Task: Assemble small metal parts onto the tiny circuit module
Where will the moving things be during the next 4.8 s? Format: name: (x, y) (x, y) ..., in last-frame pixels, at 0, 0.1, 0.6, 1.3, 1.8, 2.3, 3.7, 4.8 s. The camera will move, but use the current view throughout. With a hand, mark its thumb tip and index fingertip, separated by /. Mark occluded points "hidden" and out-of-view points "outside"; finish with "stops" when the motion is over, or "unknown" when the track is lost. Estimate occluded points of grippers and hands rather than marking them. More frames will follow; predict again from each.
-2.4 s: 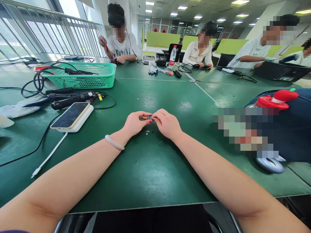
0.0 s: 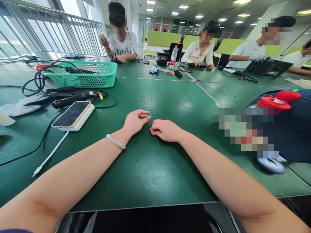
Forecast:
tiny circuit module: (149, 116) (150, 118) (153, 121) (152, 119) (151, 118) (152, 118) (154, 118) (152, 116)
small silver metal clip: (153, 134) (153, 134) (153, 134) (153, 134) (153, 134) (153, 134) (156, 118) (155, 116)
left hand: (149, 119)/(149, 113) (150, 120)/(150, 115) (155, 125)/(155, 120) (153, 122)/(153, 116) (153, 121)/(152, 115) (154, 121)/(153, 116) (157, 122)/(154, 118) (155, 120)/(153, 115)
right hand: (153, 133)/(153, 136) (154, 131)/(154, 134) (158, 120)/(156, 122) (157, 120)/(158, 122) (157, 122)/(153, 119) (157, 122)/(152, 119) (156, 115)/(159, 118) (156, 117)/(156, 116)

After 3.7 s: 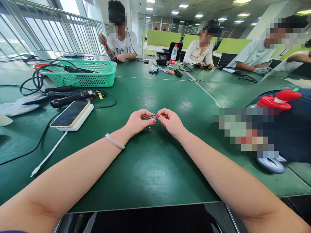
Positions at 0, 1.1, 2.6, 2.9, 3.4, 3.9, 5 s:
small silver metal clip: (150, 129) (150, 129) (150, 129) (150, 129) (150, 129) (149, 128) (157, 124)
left hand: (157, 122)/(154, 117) (155, 120)/(153, 115) (155, 119)/(153, 114) (155, 120)/(153, 114) (154, 116)/(153, 113) (153, 115)/(151, 112) (156, 122)/(153, 116)
right hand: (156, 115)/(159, 117) (156, 116)/(156, 116) (157, 115)/(158, 117) (157, 116)/(158, 117) (159, 115)/(154, 113) (152, 128)/(152, 128) (161, 123)/(160, 125)

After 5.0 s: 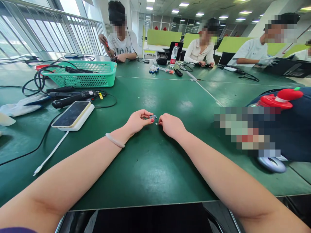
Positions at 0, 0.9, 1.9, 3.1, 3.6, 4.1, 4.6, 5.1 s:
tiny circuit module: (153, 117) (153, 120) hidden hidden (146, 117) (131, 111) (117, 106) (132, 113)
left hand: (155, 122)/(153, 116) (156, 125)/(155, 119) (135, 115)/(138, 112) (120, 112)/(121, 110) (149, 117)/(151, 113) (133, 107)/(133, 105) (117, 99)/(119, 98) (146, 118)/(148, 117)
right hand: (161, 123)/(160, 125) (160, 118)/(158, 120) (154, 121)/(155, 120) (155, 123)/(154, 121) (152, 128)/(151, 124) (159, 122)/(153, 122) (152, 127)/(147, 121) (151, 128)/(148, 125)

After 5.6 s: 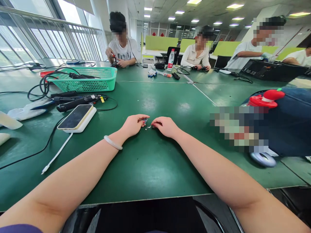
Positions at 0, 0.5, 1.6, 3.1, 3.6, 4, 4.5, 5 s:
left hand: (143, 122)/(149, 118) (147, 124)/(150, 118) (152, 125)/(154, 116) (150, 126)/(150, 122) (151, 127)/(151, 122) (148, 122)/(147, 118) (151, 127)/(151, 122) (152, 127)/(151, 122)

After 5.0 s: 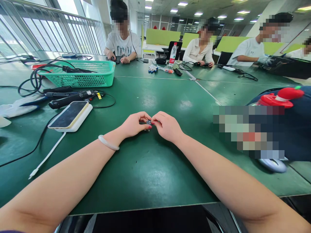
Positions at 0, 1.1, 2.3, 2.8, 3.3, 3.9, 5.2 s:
tiny circuit module: (149, 122) (146, 119) (148, 119) (145, 114) (145, 116) (147, 117) (149, 124)
small silver metal clip: (147, 130) (147, 130) (147, 130) (147, 130) (150, 131) (153, 126) hidden
left hand: (152, 128)/(151, 121) (147, 123)/(147, 116) (152, 123)/(148, 118) (149, 117)/(145, 113) (149, 120)/(146, 114) (150, 121)/(149, 115) (152, 129)/(150, 125)
right hand: (155, 121)/(152, 124) (151, 126)/(152, 128) (154, 118)/(153, 121) (150, 126)/(149, 123) (152, 128)/(152, 132) (156, 124)/(154, 127) (153, 123)/(151, 126)

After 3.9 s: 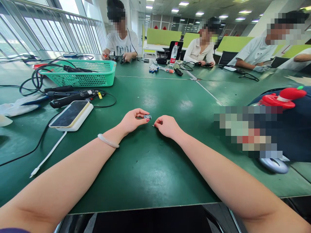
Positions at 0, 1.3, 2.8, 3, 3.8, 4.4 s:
tiny circuit module: (148, 117) (149, 124) hidden hidden hidden (146, 118)
left hand: (150, 121)/(149, 115) (152, 129)/(150, 124) (116, 110)/(119, 107) (109, 112)/(110, 109) (111, 107)/(112, 106) (149, 117)/(153, 117)
right hand: (156, 124)/(155, 127) (154, 122)/(151, 126) (156, 120)/(158, 122) (157, 119)/(159, 122) (160, 118)/(159, 122) (156, 121)/(155, 124)

